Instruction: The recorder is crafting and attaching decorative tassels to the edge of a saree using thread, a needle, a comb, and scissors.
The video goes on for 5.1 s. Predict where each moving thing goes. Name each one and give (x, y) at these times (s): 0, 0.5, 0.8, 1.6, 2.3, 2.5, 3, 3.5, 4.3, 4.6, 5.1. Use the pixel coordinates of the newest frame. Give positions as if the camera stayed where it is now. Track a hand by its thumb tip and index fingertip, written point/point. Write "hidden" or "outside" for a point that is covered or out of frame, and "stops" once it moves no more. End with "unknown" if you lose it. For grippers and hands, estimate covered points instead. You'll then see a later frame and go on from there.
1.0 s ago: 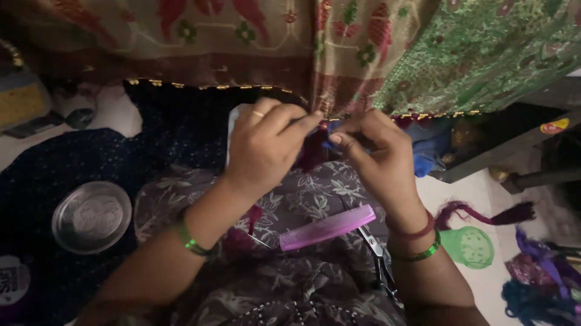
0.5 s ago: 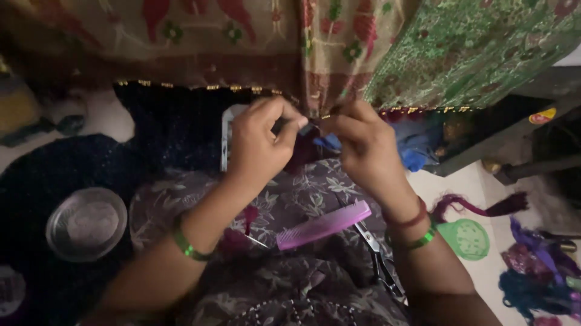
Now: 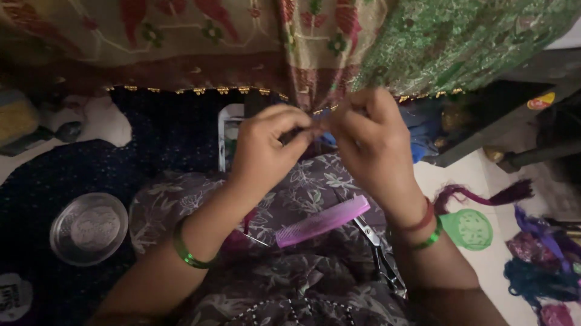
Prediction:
black-handled scissors: (373, 239) (373, 239) (373, 239) (373, 239) (365, 239) (381, 260) (346, 186) (369, 172) (340, 124) (373, 178) (355, 223)
maroon thread bundle: (307, 149) (308, 145) (308, 153) (311, 147) (276, 137) (278, 141) (282, 147) (275, 129) (289, 128) (281, 154) (259, 191)
green and gold patterned saree: (318, 45) (331, 45) (330, 47) (324, 46) (306, 31) (298, 34) (303, 36) (300, 29) (325, 56) stops
left hand: (312, 130)/(311, 125) (304, 125)/(298, 119) (317, 132)/(314, 127) (291, 128)/(287, 129) (271, 103)/(269, 90) (270, 92)/(266, 96) (272, 114)/(268, 116) (285, 90)/(285, 84) (289, 114)/(296, 117) (277, 149)/(283, 152) (254, 213)/(263, 214)
right hand: (335, 126)/(331, 119) (321, 124)/(310, 110) (331, 142)/(330, 124) (335, 132)/(341, 133) (371, 284)/(372, 265) (389, 298)/(389, 273) (372, 236)/(373, 227) (382, 216)/(394, 205) (367, 166)/(385, 145) (391, 203)/(395, 187) (315, 181)/(309, 175)

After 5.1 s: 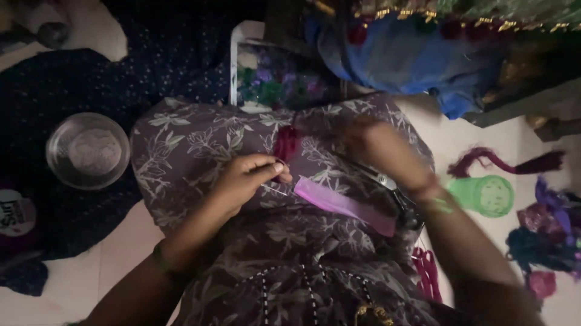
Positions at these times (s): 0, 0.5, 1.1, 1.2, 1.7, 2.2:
maroon thread bundle: (287, 145) (308, 102) (405, 113) (553, 109) (525, 96) (365, 137)
green and gold patterned saree: (390, 5) (390, 5) (390, 5) (390, 5) outside outside
left hand: (279, 167)/(287, 170) (278, 121)/(267, 98) (307, 126)/(320, 111) (286, 117)/(290, 98) (222, 14)/outside (382, 159)/(390, 125)
right hand: (348, 142)/(342, 134) (348, 99)/(336, 84) (564, 90)/(566, 97) outside outside (382, 138)/(388, 128)

